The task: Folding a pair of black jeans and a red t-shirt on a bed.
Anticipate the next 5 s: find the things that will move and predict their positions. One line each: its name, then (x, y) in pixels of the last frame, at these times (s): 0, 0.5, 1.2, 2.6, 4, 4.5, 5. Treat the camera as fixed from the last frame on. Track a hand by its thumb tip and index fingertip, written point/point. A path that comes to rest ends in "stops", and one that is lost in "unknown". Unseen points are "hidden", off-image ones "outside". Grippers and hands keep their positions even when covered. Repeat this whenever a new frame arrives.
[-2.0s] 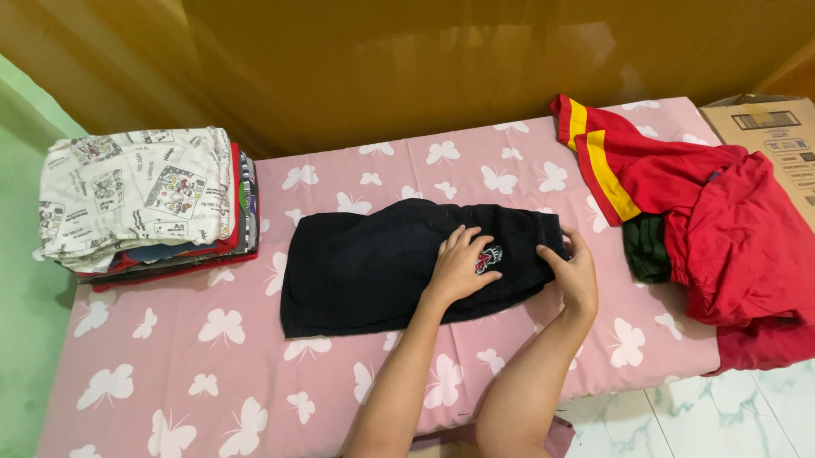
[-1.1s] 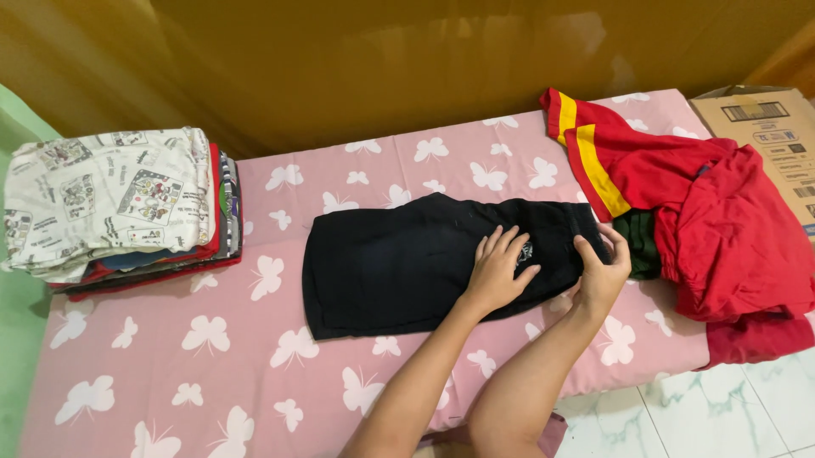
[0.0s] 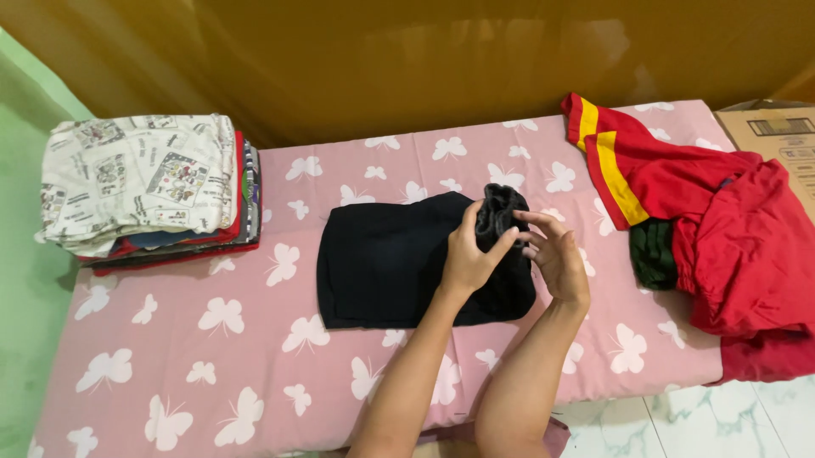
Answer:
black denim shorts: (424, 263) (417, 263) (412, 263) (395, 264) (317, 286) (229, 324) (184, 346)
left hand: (513, 230)/(490, 201) (442, 220)/(425, 209) (383, 221)/(375, 209) (339, 247)/(311, 249) (233, 293)/(220, 279) (125, 350)/(109, 332) (71, 373)/(48, 351)
right hand: (576, 229)/(534, 211) (485, 215)/(464, 211) (451, 208)/(448, 198) (420, 215)/(419, 204) (332, 259)/(342, 250) (232, 306)/(241, 282) (189, 326)/(205, 297)

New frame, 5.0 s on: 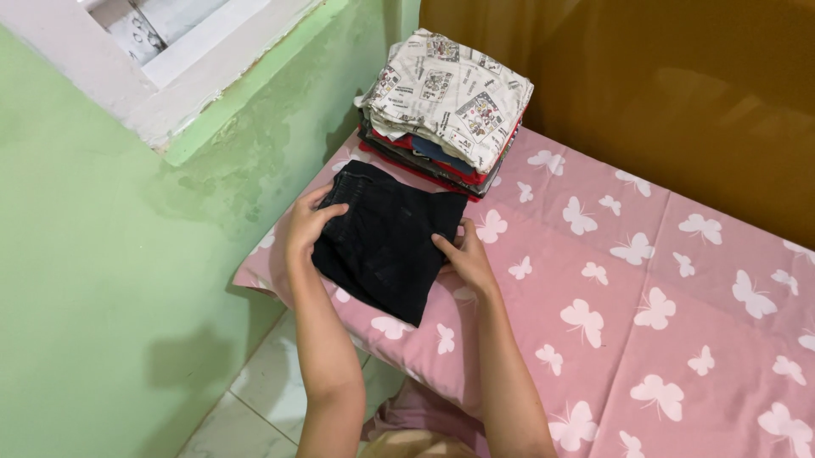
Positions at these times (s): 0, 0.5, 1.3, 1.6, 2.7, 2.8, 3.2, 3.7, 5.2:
black denim shorts: (386, 239) (380, 242) (375, 223) stops
left hand: (346, 209)/(340, 184) (342, 209)/(335, 188) (455, 198)/(457, 191) (590, 245)/(596, 242) outside outside outside outside (806, 362)/(812, 374)
right hand: (435, 234)/(449, 220) (427, 235)/(443, 225) (505, 223)/(508, 225) (621, 261)/(618, 262) outside outside outside outside outside

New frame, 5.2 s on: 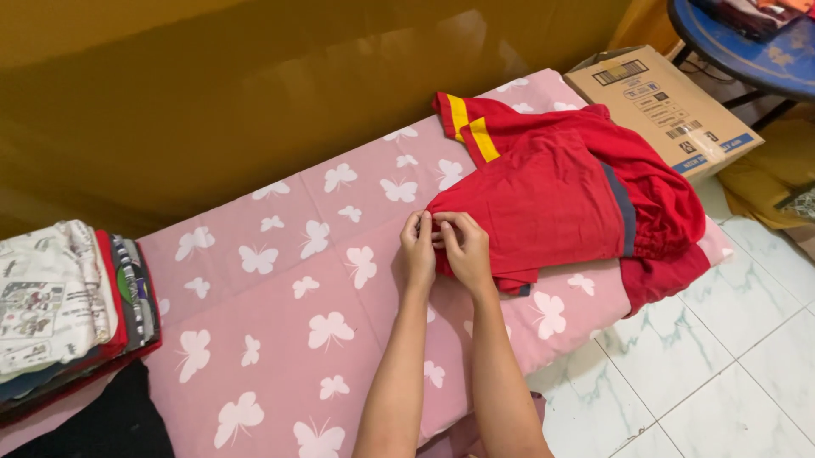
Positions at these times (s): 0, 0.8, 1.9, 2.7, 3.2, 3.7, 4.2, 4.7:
red shorts with navy hem: (537, 210) (426, 220) (331, 250) (336, 247) (338, 249) (332, 248) stops
left hand: (425, 214)/(435, 215) (309, 235)/(319, 238) (185, 288)/(191, 286) (297, 258)/(293, 247) (308, 262)/(305, 255) (304, 263)/(301, 257) (301, 288)/(287, 264) (304, 293)/(305, 285)
right hand: (445, 222)/(437, 216) (363, 241)/(359, 231) (300, 267)/(296, 259) (380, 228)/(383, 214) (374, 233)/(379, 219) (365, 233)/(378, 216) (378, 226)/(372, 216) (391, 213)/(389, 207)

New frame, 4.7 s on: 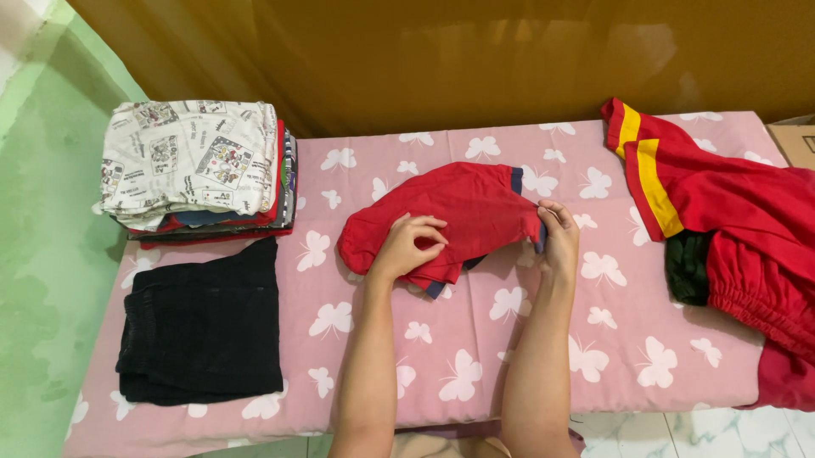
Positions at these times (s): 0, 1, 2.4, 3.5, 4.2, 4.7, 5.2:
red shorts with navy hem: (443, 218) (444, 224) (436, 227) (433, 236) stops
left hand: (442, 250)/(445, 242) (366, 213)/(362, 211) (359, 219)/(353, 226) (346, 220)/(344, 225) (355, 237)/(345, 239) (354, 212)/(343, 206) (495, 289)/(490, 265)
right hand: (542, 208)/(542, 202) (524, 215)/(524, 234) (510, 214)/(518, 239) (541, 209)/(541, 220) (529, 232)/(528, 252) (531, 225)/(533, 244) (534, 222)/(530, 237)

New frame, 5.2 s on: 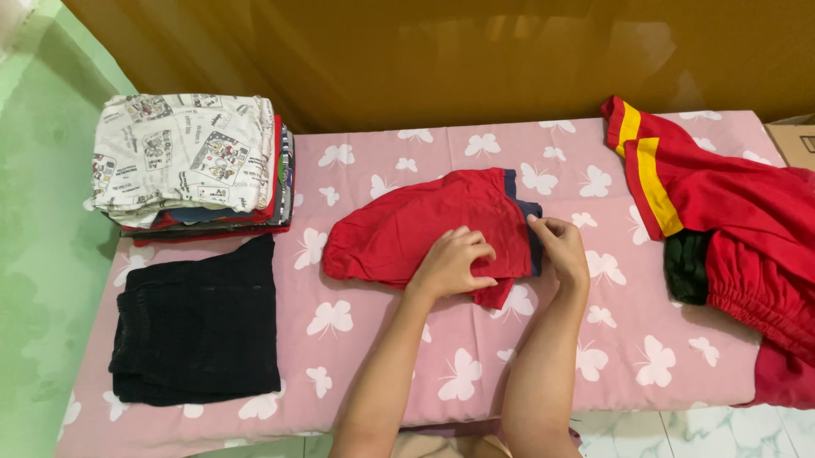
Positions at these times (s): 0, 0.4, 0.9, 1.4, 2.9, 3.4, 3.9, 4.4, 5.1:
left hand: (493, 283)/(488, 260) (490, 277)/(487, 272) (489, 295)/(487, 290) (517, 304)/(508, 285) (511, 305)/(504, 299) (512, 307)/(504, 300) (512, 305)/(506, 300) (514, 281)/(519, 245) (519, 283)/(518, 248)
right hand: (532, 216)/(528, 232) (533, 215)/(529, 223) (528, 219)/(532, 214) (542, 214)/(546, 214) (540, 182)/(540, 182) (541, 177)/(545, 178) (516, 202)/(512, 182) (525, 200)/(522, 169) (549, 199)/(545, 187)

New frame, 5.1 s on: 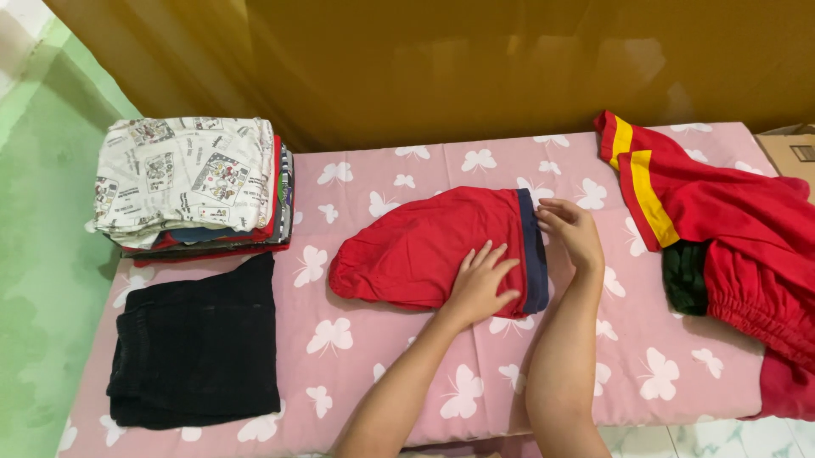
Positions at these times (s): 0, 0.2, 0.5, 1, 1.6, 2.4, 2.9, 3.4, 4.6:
left hand: (517, 294)/(515, 260) (472, 238)/(467, 227) (361, 227)/(350, 221) (341, 230)/(339, 241) (355, 249)/(366, 241) (342, 239)/(353, 233) (365, 261)/(362, 223) (355, 235)/(357, 212) (359, 237)/(364, 225)
right hand: (544, 212)/(540, 201) (548, 211)/(544, 200) (538, 229)/(530, 217) (436, 220)/(432, 207) (380, 236)/(375, 230) (345, 280)/(342, 240) (351, 222)/(356, 215) (359, 231)/(360, 225) (389, 222)/(389, 224)

